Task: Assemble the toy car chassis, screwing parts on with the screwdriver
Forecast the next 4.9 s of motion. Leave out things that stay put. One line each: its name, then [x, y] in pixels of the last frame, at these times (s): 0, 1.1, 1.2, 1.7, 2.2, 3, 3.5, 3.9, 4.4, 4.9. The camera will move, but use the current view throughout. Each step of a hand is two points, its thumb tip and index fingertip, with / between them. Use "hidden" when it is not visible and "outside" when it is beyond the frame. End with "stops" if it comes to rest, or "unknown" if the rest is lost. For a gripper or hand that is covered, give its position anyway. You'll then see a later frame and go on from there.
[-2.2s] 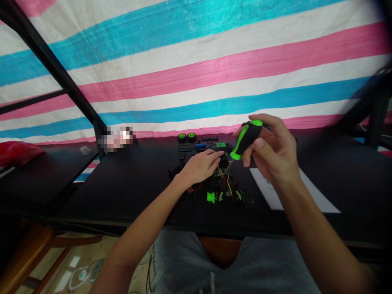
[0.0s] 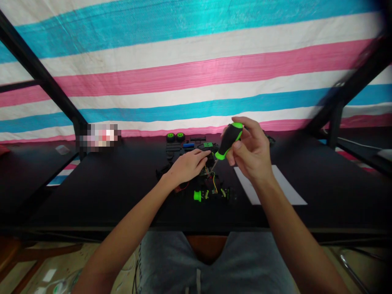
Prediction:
right hand: [230, 145]/[232, 122] [233, 142]/[230, 120] [234, 143]/[231, 121] [237, 141]/[236, 118] [225, 153]/[235, 127] [232, 142]/[233, 121] [225, 150]/[233, 125] [229, 144]/[228, 121] [226, 146]/[231, 124] [233, 142]/[227, 125]

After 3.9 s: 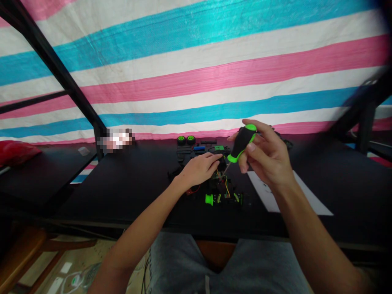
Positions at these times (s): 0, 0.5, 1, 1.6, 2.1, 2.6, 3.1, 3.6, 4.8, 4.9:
right hand: [244, 146]/[242, 123] [240, 148]/[245, 126] [248, 144]/[241, 126] [245, 144]/[240, 129] [252, 139]/[237, 132] [242, 143]/[239, 135] [247, 144]/[240, 128] [242, 147]/[244, 132] stops

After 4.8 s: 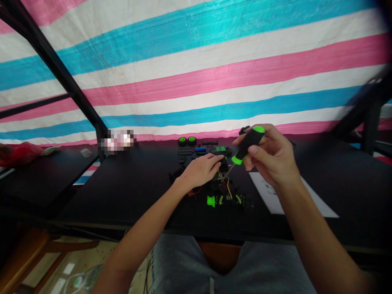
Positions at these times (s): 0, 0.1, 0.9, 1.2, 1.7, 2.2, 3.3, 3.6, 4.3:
right hand: [244, 148]/[248, 133] [245, 147]/[245, 132] [244, 146]/[246, 129] [247, 143]/[248, 125] [247, 143]/[245, 127] [247, 143]/[246, 126] [248, 146]/[248, 122] [242, 147]/[250, 130] [248, 142]/[245, 122]

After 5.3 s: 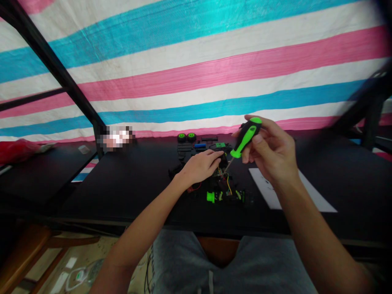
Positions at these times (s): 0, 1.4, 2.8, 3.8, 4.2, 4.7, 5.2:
green and black screwdriver: [243, 142] [230, 145] [234, 143] stops
right hand: [248, 137]/[246, 118] [229, 141]/[225, 127] [240, 137]/[231, 121] [237, 138]/[227, 122] [231, 149]/[232, 126] [233, 141]/[228, 121] [234, 139]/[229, 120]

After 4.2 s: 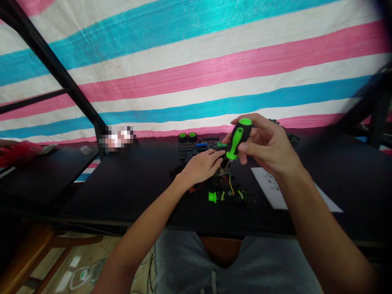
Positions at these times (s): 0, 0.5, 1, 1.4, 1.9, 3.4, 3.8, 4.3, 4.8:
green and black screwdriver: [236, 145] [235, 143] [236, 142] [238, 141] [249, 136] [339, 133] [301, 163] [258, 187] [255, 188]
left hand: [222, 159]/[224, 158] [222, 159]/[224, 158] [222, 160]/[223, 159] [222, 159]/[224, 159] [222, 159]/[225, 153] [263, 164]/[265, 166] [220, 152]/[226, 150] [159, 175]/[163, 173] [155, 179]/[157, 176]
right hand: [233, 148]/[233, 125] [234, 140]/[229, 120] [236, 138]/[230, 119] [238, 138]/[233, 118] [253, 129]/[248, 112] [362, 122]/[364, 118] [307, 172]/[321, 159] [271, 206]/[258, 196] [266, 210]/[259, 197]

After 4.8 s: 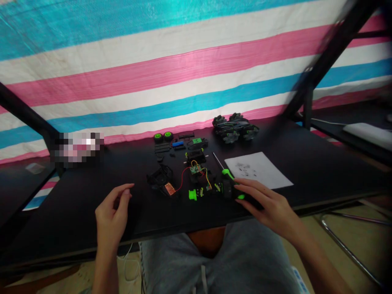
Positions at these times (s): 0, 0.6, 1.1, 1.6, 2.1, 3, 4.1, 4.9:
green and black screwdriver: [230, 180] [229, 179] [229, 179] [229, 179] [229, 179] [229, 179] [229, 178] [228, 167]
left hand: [129, 191]/[133, 186] [130, 190]/[133, 186] [120, 179]/[111, 167] [104, 156]/[88, 151] [107, 153]/[91, 147] [174, 152]/[178, 140] [200, 155]/[206, 149] [198, 154]/[205, 149]
right hand: [241, 199]/[233, 188] [239, 197]/[231, 188] [225, 212]/[214, 206] [235, 208]/[224, 200] [235, 205]/[227, 204] [234, 169]/[226, 165] [236, 191]/[226, 182] [233, 173]/[227, 165]

